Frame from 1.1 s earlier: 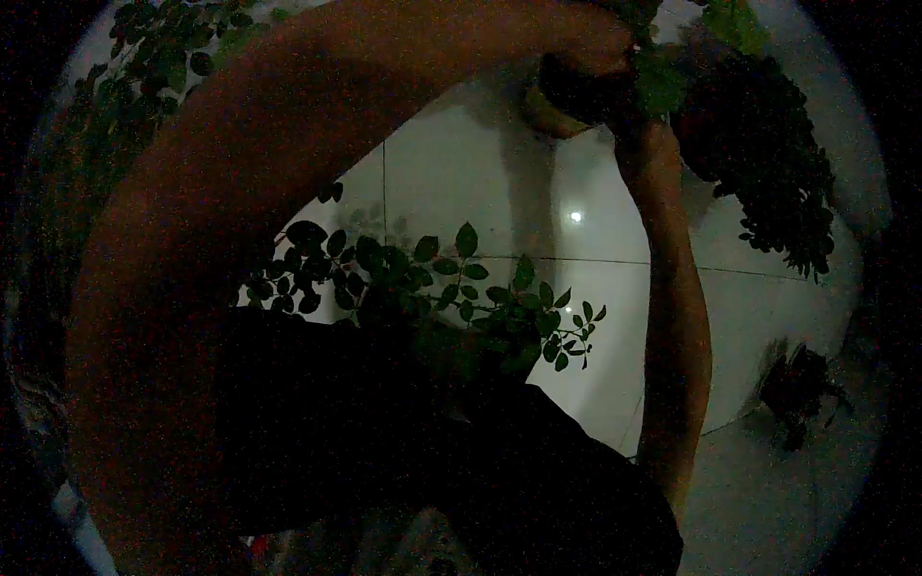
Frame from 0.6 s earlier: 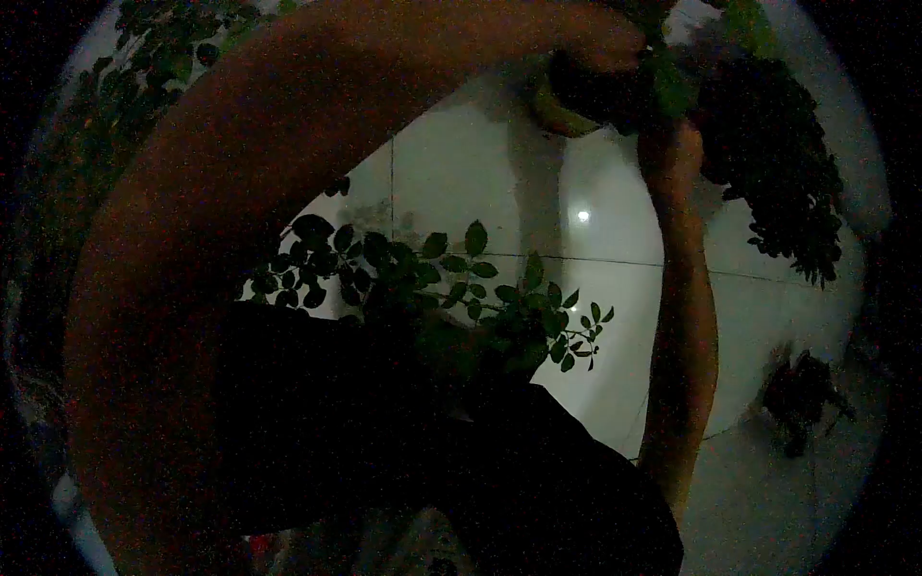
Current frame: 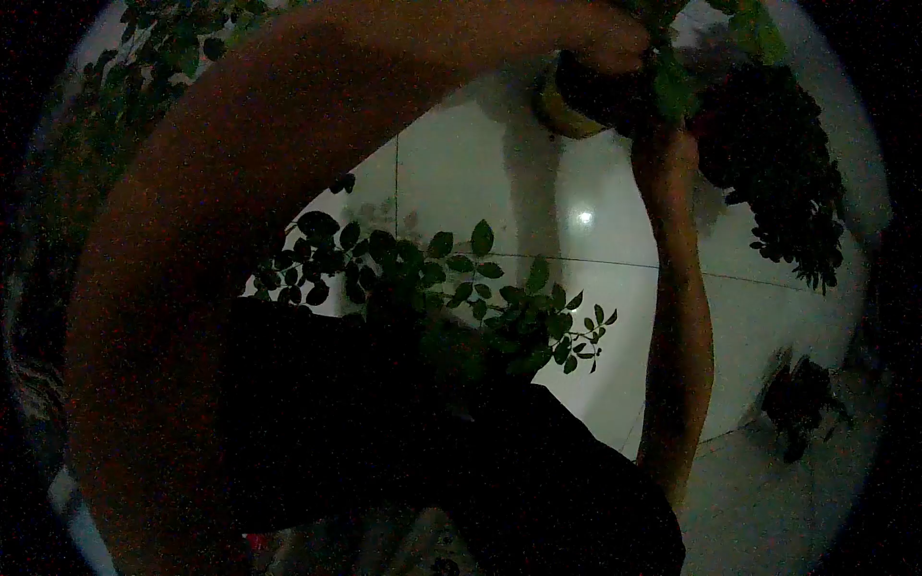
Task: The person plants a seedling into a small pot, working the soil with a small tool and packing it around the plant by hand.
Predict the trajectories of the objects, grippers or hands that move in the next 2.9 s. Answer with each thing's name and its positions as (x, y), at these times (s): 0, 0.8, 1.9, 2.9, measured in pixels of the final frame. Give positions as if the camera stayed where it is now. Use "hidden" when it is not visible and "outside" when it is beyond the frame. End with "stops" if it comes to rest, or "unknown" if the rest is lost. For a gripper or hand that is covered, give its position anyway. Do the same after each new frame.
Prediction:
small dark soil tool: (644, 115) (622, 118) (636, 114) (628, 116)

